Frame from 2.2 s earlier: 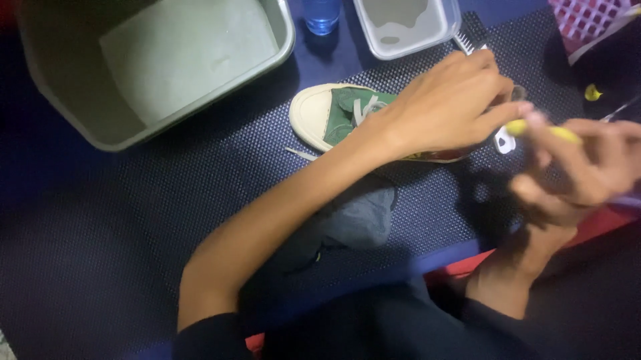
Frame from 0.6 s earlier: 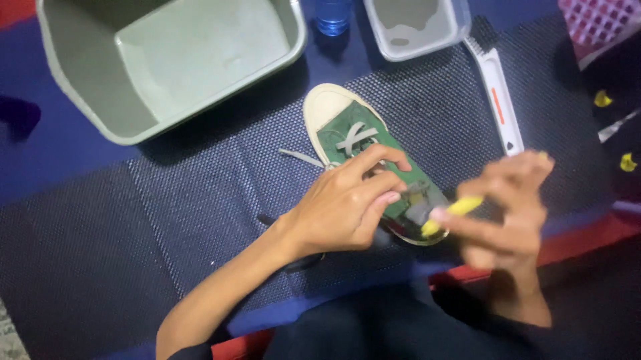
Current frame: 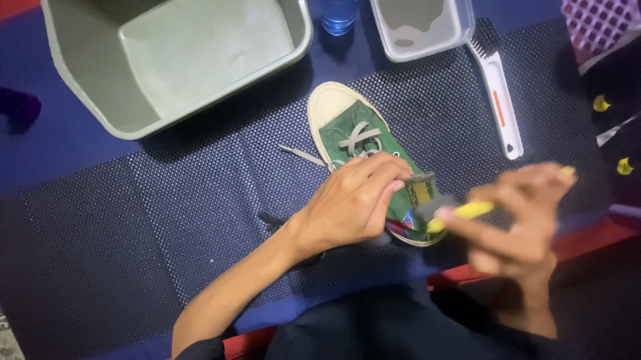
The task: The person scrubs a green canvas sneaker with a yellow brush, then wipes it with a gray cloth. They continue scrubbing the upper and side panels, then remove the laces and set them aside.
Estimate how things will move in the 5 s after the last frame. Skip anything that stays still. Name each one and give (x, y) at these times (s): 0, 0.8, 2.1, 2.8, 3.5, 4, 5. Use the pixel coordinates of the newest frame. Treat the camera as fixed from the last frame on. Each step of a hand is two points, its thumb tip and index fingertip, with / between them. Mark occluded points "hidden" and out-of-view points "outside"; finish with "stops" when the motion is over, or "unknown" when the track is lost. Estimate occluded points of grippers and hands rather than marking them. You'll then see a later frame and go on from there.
dark green canvas sneaker: (376, 158) (392, 148) (402, 150) (394, 153) (384, 144) (390, 114) (397, 114)
yellow brush: (488, 205) (539, 186) (508, 208) (519, 198) (506, 196) (528, 163) (505, 159)
left hand: (395, 183)/(405, 177) (407, 164)/(439, 153) (389, 142)/(428, 136) (398, 128)/(422, 131) (402, 131)/(414, 131) (445, 104)/(452, 100) (452, 92)/(447, 88)
right hand: (484, 228)/(451, 205) (512, 199)/(480, 189) (511, 215)/(475, 213) (531, 215)/(476, 212) (480, 235)/(453, 216) (493, 183)/(477, 161) (488, 175)/(473, 150)

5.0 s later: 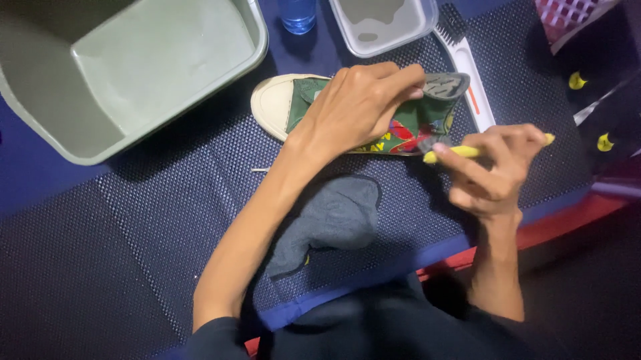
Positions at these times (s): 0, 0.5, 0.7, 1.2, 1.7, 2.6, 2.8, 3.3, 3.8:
yellow brush: (478, 151) (467, 137) (471, 113) (441, 123) (448, 131) (450, 143) (451, 143) (475, 148) (450, 159)
left hand: (414, 89)/(409, 85) (420, 81)/(410, 84) (419, 82)/(413, 90) (418, 75)/(412, 95) (408, 94)/(418, 95) (409, 78)/(410, 82) (410, 77)/(410, 82) (409, 78)/(410, 82) (415, 106)/(412, 91)
right hand: (463, 168)/(446, 144) (453, 154)/(427, 135) (454, 132)/(430, 103) (416, 153)/(411, 104) (432, 151)/(419, 109) (436, 152)/(420, 121) (439, 160)/(423, 121) (448, 147)/(433, 125) (434, 166)/(417, 134)

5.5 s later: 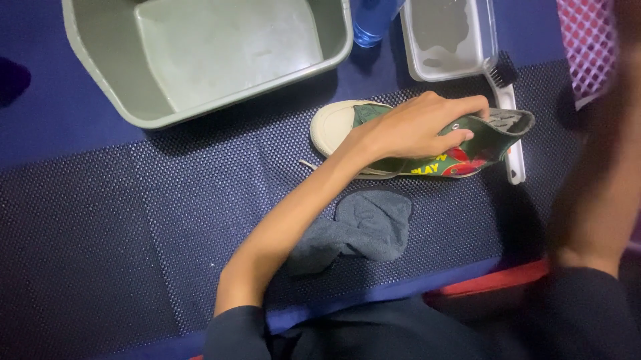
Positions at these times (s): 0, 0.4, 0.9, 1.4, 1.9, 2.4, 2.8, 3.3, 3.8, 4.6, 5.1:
dark green canvas sneaker: (421, 140) (422, 139) (420, 140) (421, 139) (417, 139) (418, 139) (419, 138) (417, 140) (422, 138) (348, 147) (346, 152)
yellow brush: hidden hidden hidden hidden (559, 138) (553, 131) (569, 122) (555, 122) (604, 166) (496, 138) (519, 211)
left hand: (468, 135)/(480, 125) (468, 136)/(482, 124) (480, 133)/(479, 129) (447, 159)/(480, 128) (447, 124)/(482, 104) (455, 112)/(481, 102) (454, 103)/(478, 102) (451, 105)/(475, 106) (461, 119)/(459, 105) (357, 128)/(397, 102) (386, 114)/(378, 116)

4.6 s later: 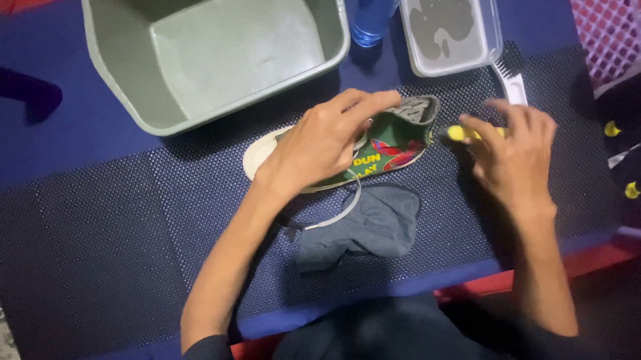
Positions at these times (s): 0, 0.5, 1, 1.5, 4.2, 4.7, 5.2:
dark green canvas sneaker: (346, 148) (343, 153) (336, 151) (333, 156) hidden hidden hidden
faded green canvas sneaker: hidden hidden hidden hidden outside (206, 9) (245, 62)
yellow brush: (486, 133) (326, 319) stops
gray cloth: (361, 228) (361, 228) (407, 184) (368, 177) (153, 336) stops
left hand: (354, 129)/(391, 102) (380, 114)/(373, 117) (368, 113)/(367, 120) (368, 116)/(369, 117) (412, 88)/(326, 7) (254, 1)/outside (260, 129)/(171, 70)
right hand: (473, 137)/(464, 123) (398, 212)/(390, 204) (413, 207)/(416, 188) (373, 192)/(371, 183) unknown

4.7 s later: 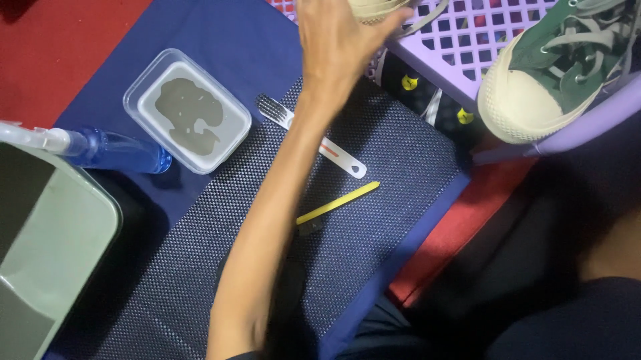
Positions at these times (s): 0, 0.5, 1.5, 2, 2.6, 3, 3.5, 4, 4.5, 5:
faded green canvas sneaker: (379, 10) (436, 74) (318, 243) (338, 228) (338, 228) (339, 225) (351, 227) (358, 227) (361, 228) (354, 224)
gray cloth: (288, 285) (288, 285) (288, 285) (412, 292) (496, 268) (555, 274) stops
left hand: (418, 13)/outside (397, 135)/(344, 60) (272, 203)/(269, 149) (297, 183)/(298, 154) (303, 242)/(314, 217) (306, 276)/(306, 257) (302, 272)/(305, 259) (356, 243)/(355, 218) (323, 241)/(343, 240) (295, 215)/(286, 203)

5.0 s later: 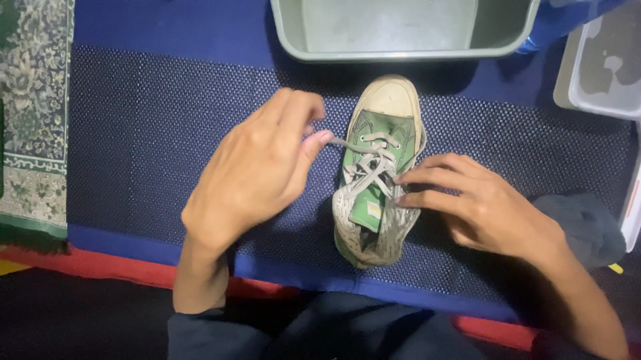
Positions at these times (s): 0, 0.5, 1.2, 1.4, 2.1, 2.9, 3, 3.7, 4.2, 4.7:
left hand: (326, 142)/(318, 130) (339, 213)/(339, 204) (417, 118)/(432, 125) (435, 118)/(453, 108) (410, 126)/(438, 126) (411, 122)/(443, 122) (411, 124)/(436, 127) (350, 109)/(368, 107) (362, 154)/(355, 154) (339, 159)/(336, 149)
right hand: (449, 205)/(401, 199) (418, 228)/(413, 215) (433, 191)/(438, 159) (446, 156)/(444, 136) (451, 149)/(457, 115) (431, 155)/(438, 134) (445, 143)/(441, 144) (496, 160)/(490, 143) (384, 143)/(381, 142) (400, 135)/(403, 137)

